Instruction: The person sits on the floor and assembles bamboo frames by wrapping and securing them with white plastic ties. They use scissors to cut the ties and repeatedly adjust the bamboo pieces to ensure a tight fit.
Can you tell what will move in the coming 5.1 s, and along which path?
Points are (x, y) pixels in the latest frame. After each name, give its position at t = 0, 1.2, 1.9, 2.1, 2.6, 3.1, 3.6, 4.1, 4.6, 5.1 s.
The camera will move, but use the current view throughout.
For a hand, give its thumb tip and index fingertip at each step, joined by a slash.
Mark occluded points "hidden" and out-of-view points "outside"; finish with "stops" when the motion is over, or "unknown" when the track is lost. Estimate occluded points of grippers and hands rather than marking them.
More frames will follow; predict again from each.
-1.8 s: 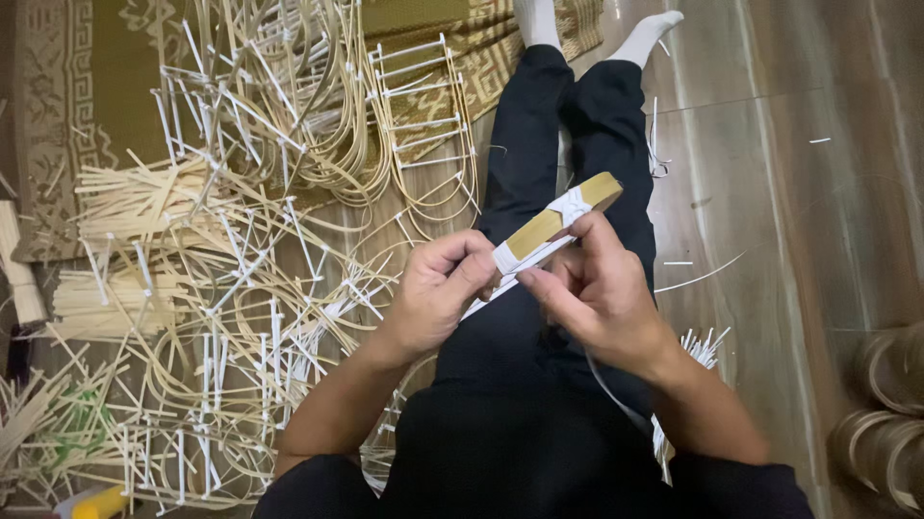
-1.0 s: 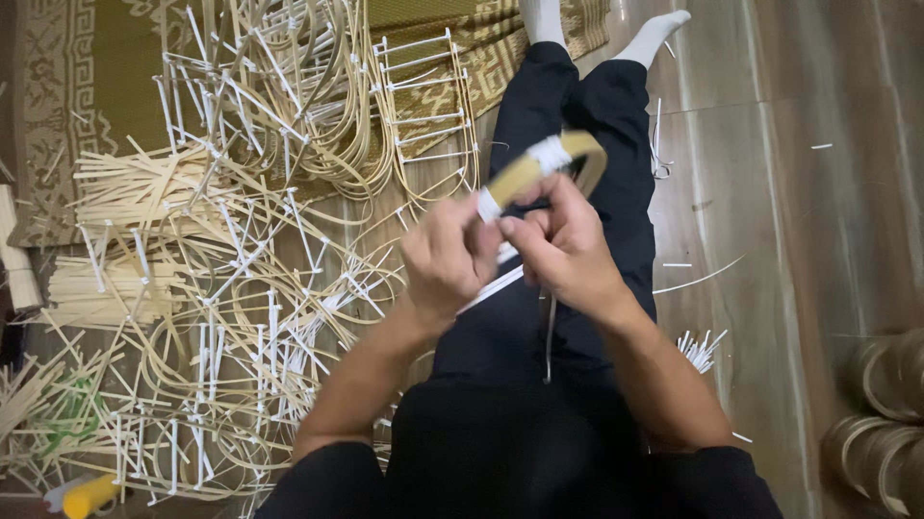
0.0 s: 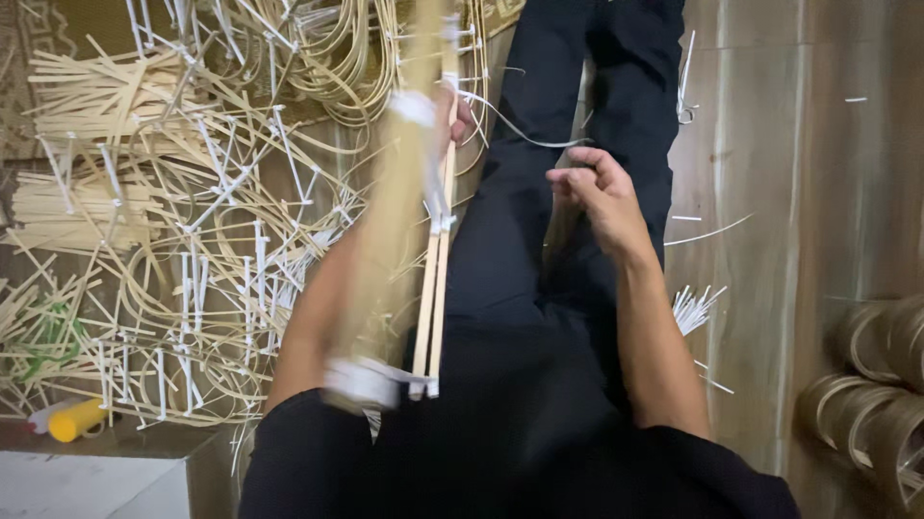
curved bamboo frame with white bindings: (404, 231) (463, 317) (467, 310) (455, 307) (452, 307) (456, 302) (446, 298) (435, 292) (426, 284) (423, 283)
white plastic tie strip: (513, 130) (552, 228) (548, 231) (547, 232) (545, 235) (390, 188) (523, 212) (452, 193) (492, 197) (482, 193)
left hand: (452, 85)/(457, 83) (540, 209)/(535, 177) (558, 235)/(561, 227) (558, 234)/(559, 226) (503, 214)/(517, 200) (242, 163)/(253, 163) (507, 231)/(515, 216) (519, 228)/(526, 214) (523, 224)/(524, 217) (529, 216)/(527, 213)
right hand: (574, 172)/(569, 157) (546, 203)/(535, 178) (550, 206)/(538, 176) (547, 209)/(535, 178) (544, 205)/(534, 193) (547, 202)/(536, 181) (545, 202)/(530, 179) (541, 205)/(528, 182) stops

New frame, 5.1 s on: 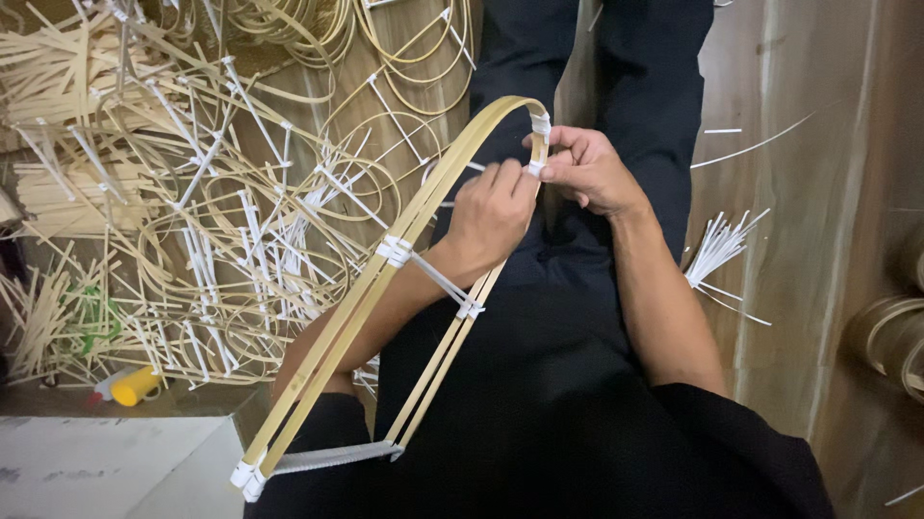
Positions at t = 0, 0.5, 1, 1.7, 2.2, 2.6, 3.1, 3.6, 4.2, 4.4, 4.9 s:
curved bamboo frame with white bindings: (419, 274) (443, 280) (433, 279) (441, 283) (435, 282) (437, 278) (428, 272) (425, 266) (392, 251) (292, 167) (289, 2)
white plastic tie strip: (474, 167) (433, 198) (518, 222) (502, 45) (427, 100) (410, 79) (425, 111) (413, 147) (490, 93) (510, 104) (564, 136)
left hand: (531, 188)/(528, 186) (549, 151)/(539, 146) (501, 128)/(499, 102) (521, 141)/(517, 132) (508, 123)/(501, 123) (485, 113)/(480, 94) (514, 141)/(515, 141) (483, 104)/(479, 116) (508, 179)/(519, 181) (391, 87)/(394, 91) outside
right hand: (543, 172)/(531, 144) (540, 167)/(529, 143) (534, 163)/(524, 122) (535, 161)/(530, 124) (535, 161)/(533, 124) (527, 164)/(527, 128) (507, 182)/(508, 116) (512, 175)/(515, 110) (540, 172)/(553, 106) (675, 183)/(683, 138) (637, 294)/(634, 294)

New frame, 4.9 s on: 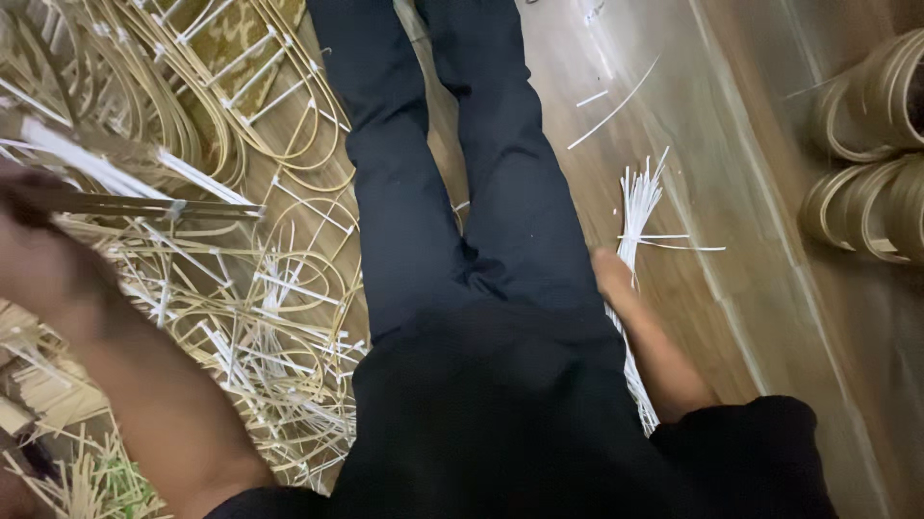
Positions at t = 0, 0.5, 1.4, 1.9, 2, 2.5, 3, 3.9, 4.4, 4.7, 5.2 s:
curved bamboo frame with white bindings: (101, 187) (347, 179) (274, 190) (257, 177) (258, 177) (253, 165) (249, 148) (251, 195) (203, 234) (192, 242) (220, 237)
white plastic tie strip: (373, 170) (425, 176) (383, 192) (393, 225) (393, 235) (388, 233) (399, 218) (382, 223) (337, 229) (346, 224) (357, 234)
black scissors: hidden hidden hidden hidden hidden (578, 267) (585, 255) (546, 262) (278, 403) (264, 408) (220, 426)
left hand: outside/(13, 192) (350, 241)/(367, 238) (287, 233)/(274, 236) (270, 221)/(239, 216) (273, 222)/(241, 217) (263, 223)/(217, 206) (254, 209)/(206, 195) (287, 246)/(234, 225) (262, 282)/(203, 273) (269, 282)/(211, 281) (292, 286)/(254, 288)
right hand: (581, 253)/(582, 252) (565, 251)/(579, 249) (582, 254)/(588, 252) (561, 243)/(566, 240) (559, 235)/(564, 234) (612, 221)/(618, 223) (577, 269)/(586, 269) (526, 272)/(544, 252) (334, 413)/(337, 399) (315, 402)/(327, 394) (319, 367)/(341, 379)

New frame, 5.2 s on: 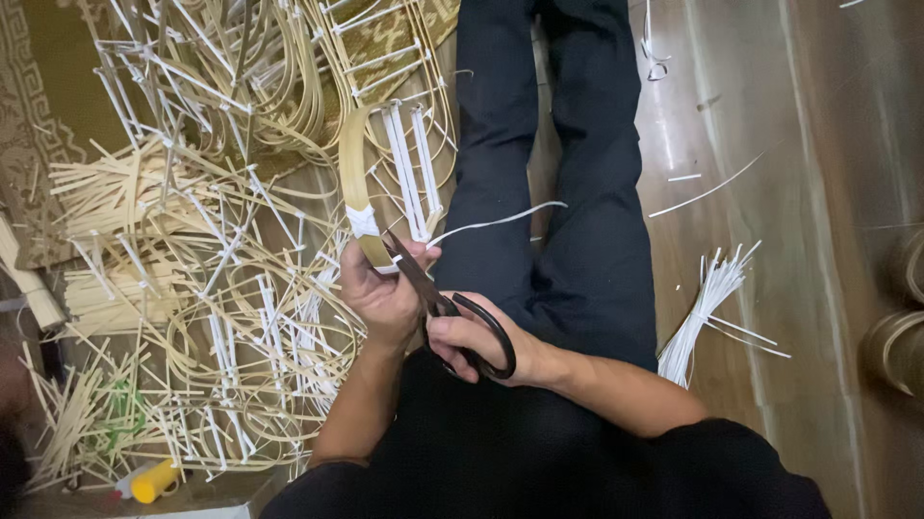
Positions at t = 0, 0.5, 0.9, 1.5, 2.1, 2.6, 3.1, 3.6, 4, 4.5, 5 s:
curved bamboo frame with white bindings: (378, 187) (385, 188) (392, 200) (416, 199) (556, 273) (559, 241) (547, 291) (606, 224) (576, 208) (527, 181) (513, 158)
white plastic tie strip: (488, 223) (487, 230) (511, 241) (504, 276) (493, 334) (511, 305) (527, 278) (542, 252) (587, 279) (536, 251) (548, 240)
black scissors: (440, 306) (503, 324) (730, 278) (762, 389) (762, 389) (762, 389) (762, 389) hidden hidden hidden hidden
left hand: (415, 249)/(386, 240) (411, 247)/(379, 227) (408, 249)/(381, 222) (426, 251)/(411, 216) (489, 314)/(531, 274) (445, 154)/(517, 83) (567, 208)/(631, 153) (531, 269)/(553, 263) (521, 260)/(540, 265) (521, 242)/(521, 223) (528, 226)/(518, 186)
right hand: (435, 321)/(442, 340) (483, 329)/(498, 355) (685, 263)/(677, 278) (664, 291)/(679, 291) (553, 322)/(536, 281) (548, 421)/(523, 366) (537, 362)/(501, 341) (600, 271)/(560, 230) (615, 305)/(605, 274) (598, 277)/(573, 264) (613, 241)/(572, 238)

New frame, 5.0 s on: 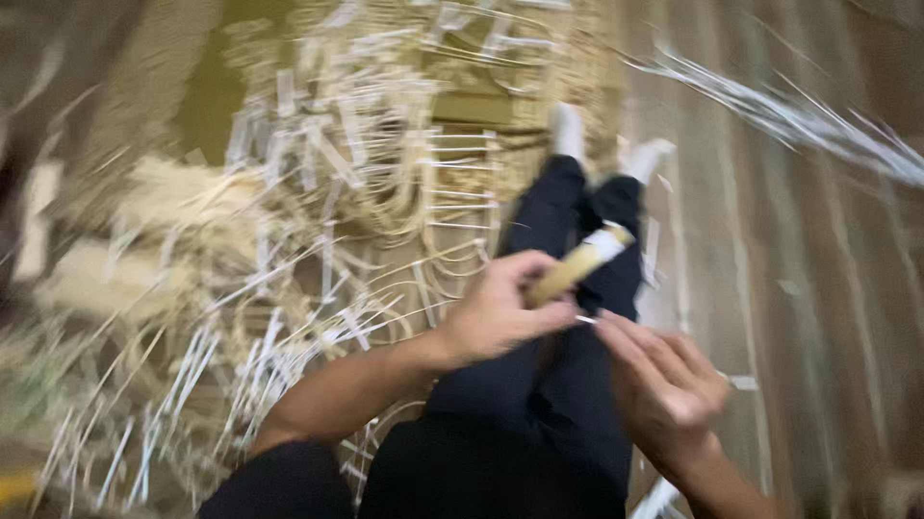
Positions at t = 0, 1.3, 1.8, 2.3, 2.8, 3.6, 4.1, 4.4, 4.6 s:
curved bamboo frame with white bindings: (575, 268) (603, 270) (609, 283) (560, 287) (604, 309) (595, 307) stops
white plastic tie strip: (586, 320) (629, 305) (615, 298) (579, 332) (598, 343) stops
left hand: (571, 312)/(569, 288) (594, 289)/(602, 286) (591, 297)/(596, 298) (566, 319)/(564, 321) (584, 342)/(594, 334) (581, 332)/(576, 349) (582, 333)/(578, 344) (578, 331)/(577, 345) (572, 327)/(574, 343)
right hand: (625, 336)/(605, 320) (643, 306)/(650, 314) (636, 294)/(643, 308) (600, 345)/(601, 351) (615, 347)/(617, 355) (603, 353)/(609, 361) (605, 356)/(613, 355) stops

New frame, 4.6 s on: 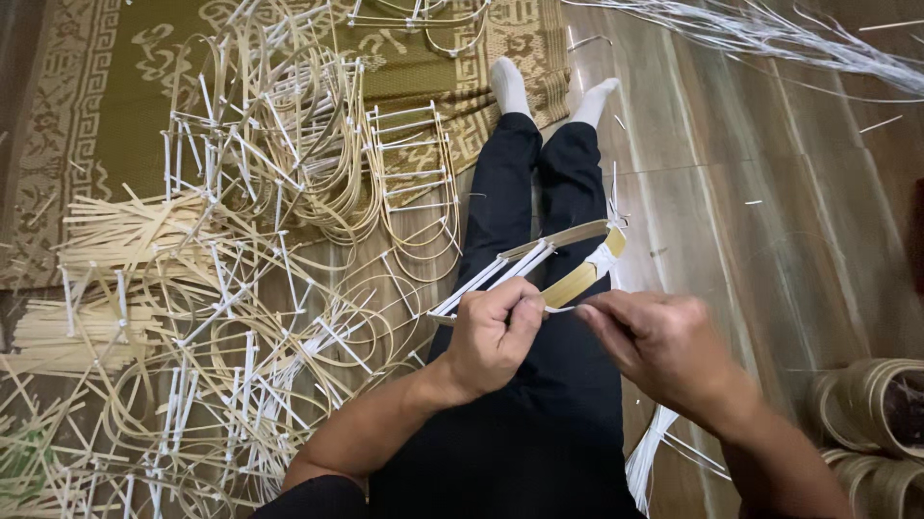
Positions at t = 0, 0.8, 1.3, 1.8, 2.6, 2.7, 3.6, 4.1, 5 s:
curved bamboo frame with white bindings: (549, 270) (640, 332) (593, 289) (516, 255) (576, 238) (579, 246) (555, 249) (544, 249) (618, 301)
white plastic tie strip: (560, 308) (577, 296) (539, 265) (538, 259) (512, 317) (512, 321) (554, 288) (590, 300) (575, 277)
left hand: (536, 297)/(541, 312) (581, 335)/(587, 359) (551, 295)/(556, 313) (577, 315)/(578, 314) (534, 262)/(534, 278) (537, 267)/(535, 283) (545, 277)/(544, 289) (582, 302)/(579, 307) (572, 306)/(574, 327)
right hand: (580, 317)/(586, 310) (561, 257)/(555, 250) (533, 284)/(522, 241) (569, 298)/(569, 277) (566, 298)/(570, 294) (569, 294)/(569, 289) (562, 312)/(550, 320) (592, 277)/(579, 291) (573, 258)/(560, 263)

